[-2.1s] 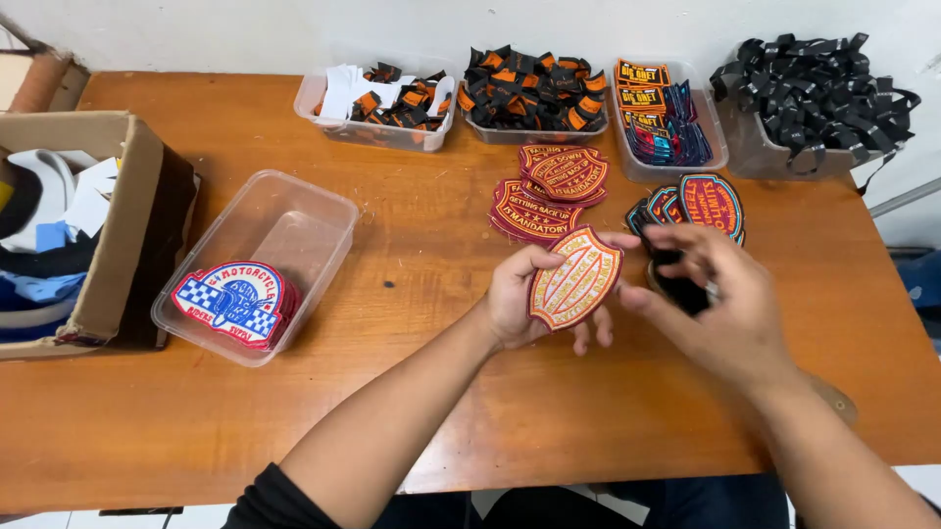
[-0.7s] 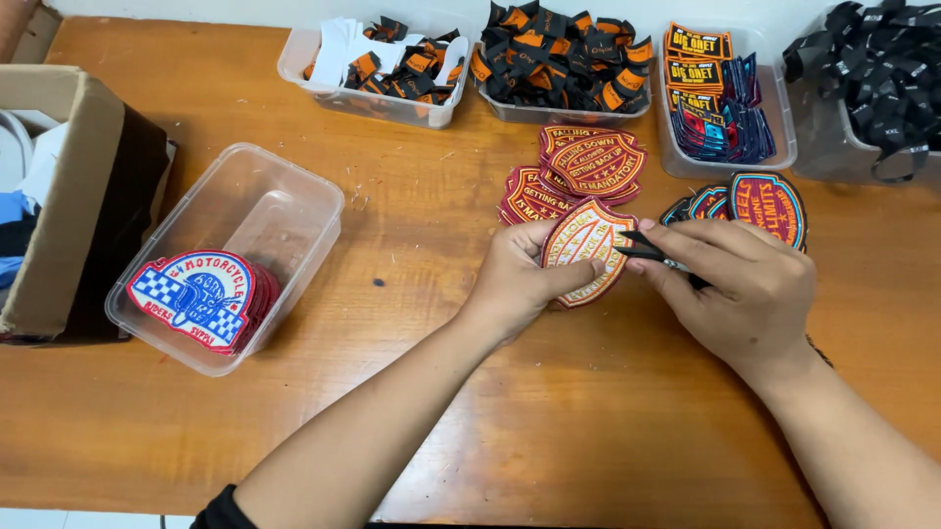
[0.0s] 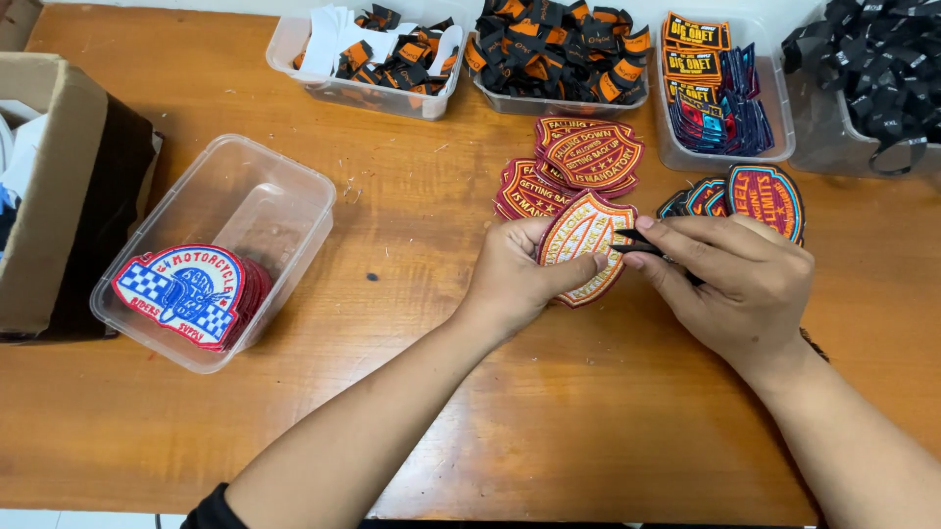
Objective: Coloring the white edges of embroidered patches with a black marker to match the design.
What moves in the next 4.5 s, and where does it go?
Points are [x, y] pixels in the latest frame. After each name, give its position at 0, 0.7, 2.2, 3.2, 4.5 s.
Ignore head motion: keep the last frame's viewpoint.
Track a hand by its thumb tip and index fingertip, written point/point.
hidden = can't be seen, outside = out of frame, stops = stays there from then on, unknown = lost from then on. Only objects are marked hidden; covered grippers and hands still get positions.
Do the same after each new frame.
black thread snips: [651, 248] [646, 253] [624, 262] [615, 262] [616, 267]
left hand: [603, 258]/[607, 236] [598, 249]/[603, 253] [590, 251]/[581, 273] [587, 247]/[595, 251] [589, 252]/[598, 260]
right hand: [627, 247]/[641, 225] [623, 256]/[636, 239] [631, 259]/[627, 252] [647, 253]/[619, 255] [622, 258]/[626, 256]

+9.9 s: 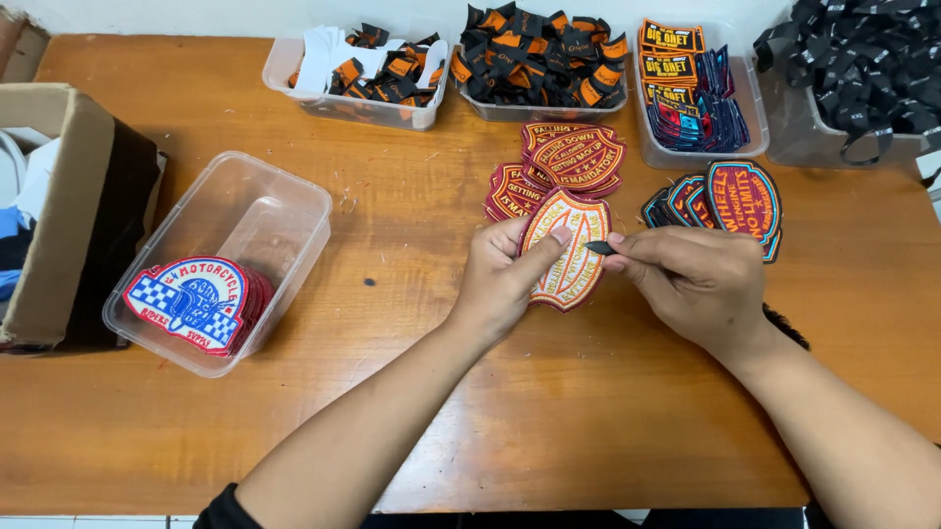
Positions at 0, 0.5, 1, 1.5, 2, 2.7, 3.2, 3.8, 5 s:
black thread snips: [607, 248] [604, 247] [602, 246] [652, 242] [629, 258] [634, 246] [608, 277] [606, 268] [607, 260]
left hand: [565, 233]/[570, 248] [580, 232]/[571, 259] [578, 230]/[568, 259] [579, 238]/[586, 227] [558, 222]/[568, 250] [558, 230]/[571, 232] [576, 230]/[580, 239] [573, 227]/[584, 202] [574, 218]/[585, 194]
right hand: [613, 259]/[612, 261] [602, 251]/[606, 258] [599, 248]/[602, 254] [627, 247]/[643, 217] [600, 258]/[616, 238] [606, 247]/[624, 225] [592, 278]/[598, 258] [597, 266]/[593, 252] [598, 264]/[593, 245]

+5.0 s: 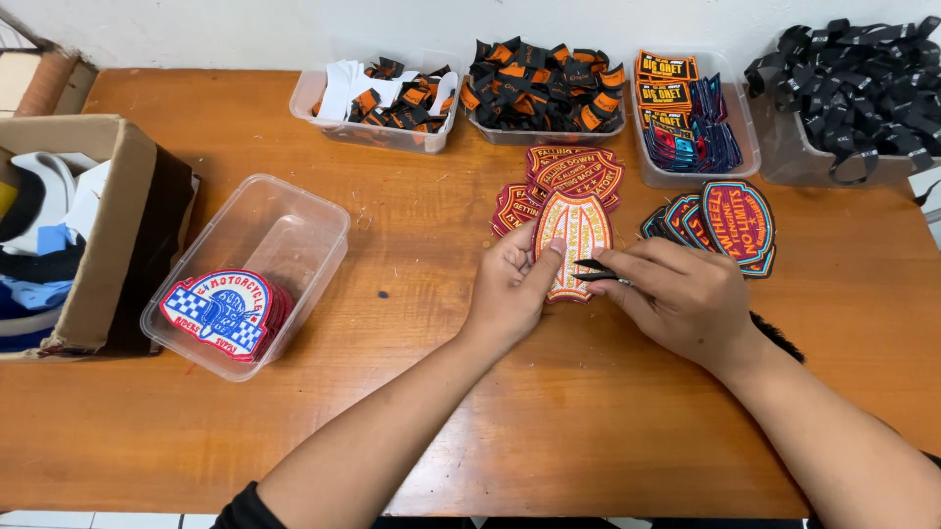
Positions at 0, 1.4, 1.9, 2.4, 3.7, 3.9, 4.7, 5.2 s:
red and gold shield-shaped embroidered patch: [572, 247] [573, 249] [572, 249] [572, 250] [581, 259] [582, 260] [592, 256] [590, 262]
left hand: [575, 232]/[585, 210] [575, 233]/[586, 212] [574, 235]/[584, 217] [574, 236]/[582, 216] [563, 270]/[581, 228] [567, 276]/[587, 228] [571, 247]/[576, 234] [571, 250]/[571, 241]
right hand: [598, 275]/[594, 257] [603, 273]/[597, 267] [597, 279]/[595, 275] [594, 279]/[595, 278] [601, 273]/[599, 258] stops

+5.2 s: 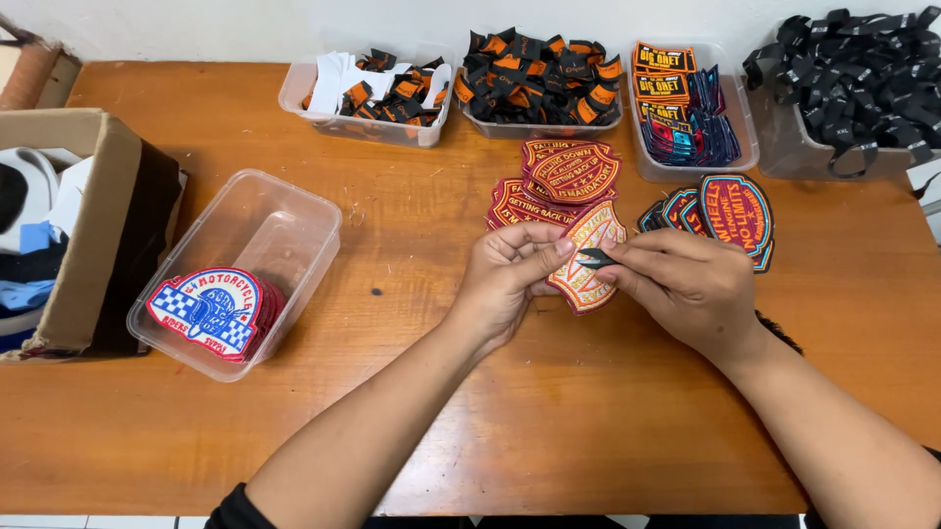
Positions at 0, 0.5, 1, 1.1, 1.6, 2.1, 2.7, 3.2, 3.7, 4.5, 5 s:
red and gold shield-shaped embroidered patch: [587, 257] [586, 259] [586, 258] [586, 259] [584, 263] [600, 269] [600, 266] [605, 265] [594, 263] [594, 248] [600, 261]
black thread snips: [603, 259] [600, 257] [599, 255] [599, 255] [601, 257] [667, 233] [663, 229] [665, 220] [665, 225] [719, 211] [712, 212]
left hand: [568, 245]/[568, 236] [569, 243]/[567, 236] [568, 245]/[566, 236] [569, 245]/[567, 235] [568, 245]/[566, 236] [572, 249]/[571, 237] [573, 250]/[573, 234] [571, 257]/[580, 216] [589, 264]/[584, 230] [597, 276]/[576, 200] [592, 281]/[590, 227]
right hand: [605, 260]/[603, 253] [604, 257]/[601, 253] [602, 255]/[601, 254] [603, 254]/[602, 256] [604, 257]/[603, 256] [621, 242]/[645, 210] [638, 225]/[634, 237] [646, 217]/[637, 237] [639, 219]/[638, 238] [640, 219]/[692, 236] [637, 222]/[690, 242]

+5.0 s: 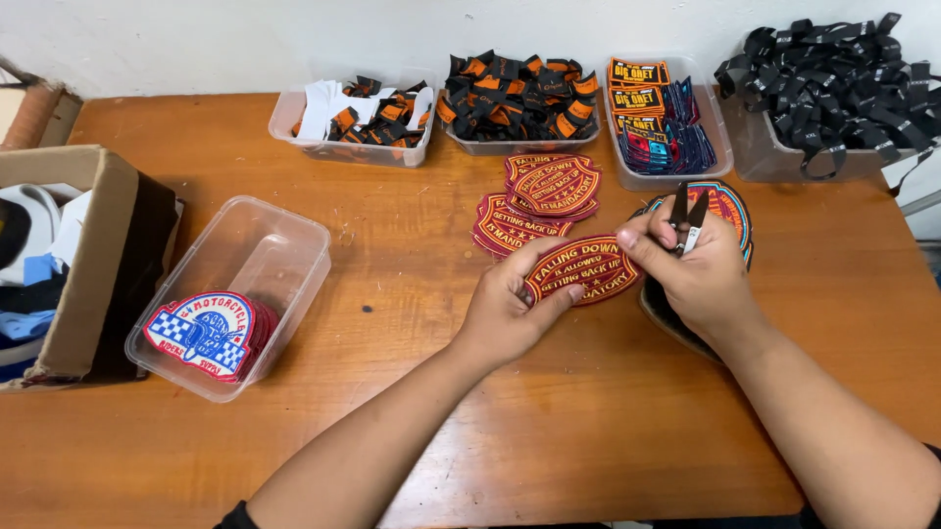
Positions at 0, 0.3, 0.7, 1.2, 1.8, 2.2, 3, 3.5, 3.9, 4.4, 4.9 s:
red and gold shield-shaped embroidered patch: [582, 272] [583, 275] [571, 268] [567, 275] [554, 286] [553, 281] [553, 282] [554, 285] [556, 295] stops
black thread snips: [687, 220] [689, 221] [679, 225] [674, 230] [621, 236] [623, 253] [623, 251] [625, 252] [625, 256] stops
left hand: [575, 291]/[571, 239] [579, 291]/[577, 243] [557, 264]/[563, 230] [553, 262]/[560, 238] [554, 268]/[564, 238] [552, 261]/[560, 233] [553, 264]/[559, 233] [556, 266]/[565, 235] [575, 285]/[568, 248] [570, 278]/[570, 251] [568, 278]/[569, 252]
right hand: [616, 233]/[668, 250] [606, 243]/[663, 248] [603, 252]/[652, 252] [615, 251]/[660, 257] [633, 231]/[620, 255] [597, 246]/[591, 236] [596, 243]/[590, 232] [598, 245]/[591, 234] [595, 251]/[590, 237] [593, 258]/[590, 244] [588, 259]/[585, 244]

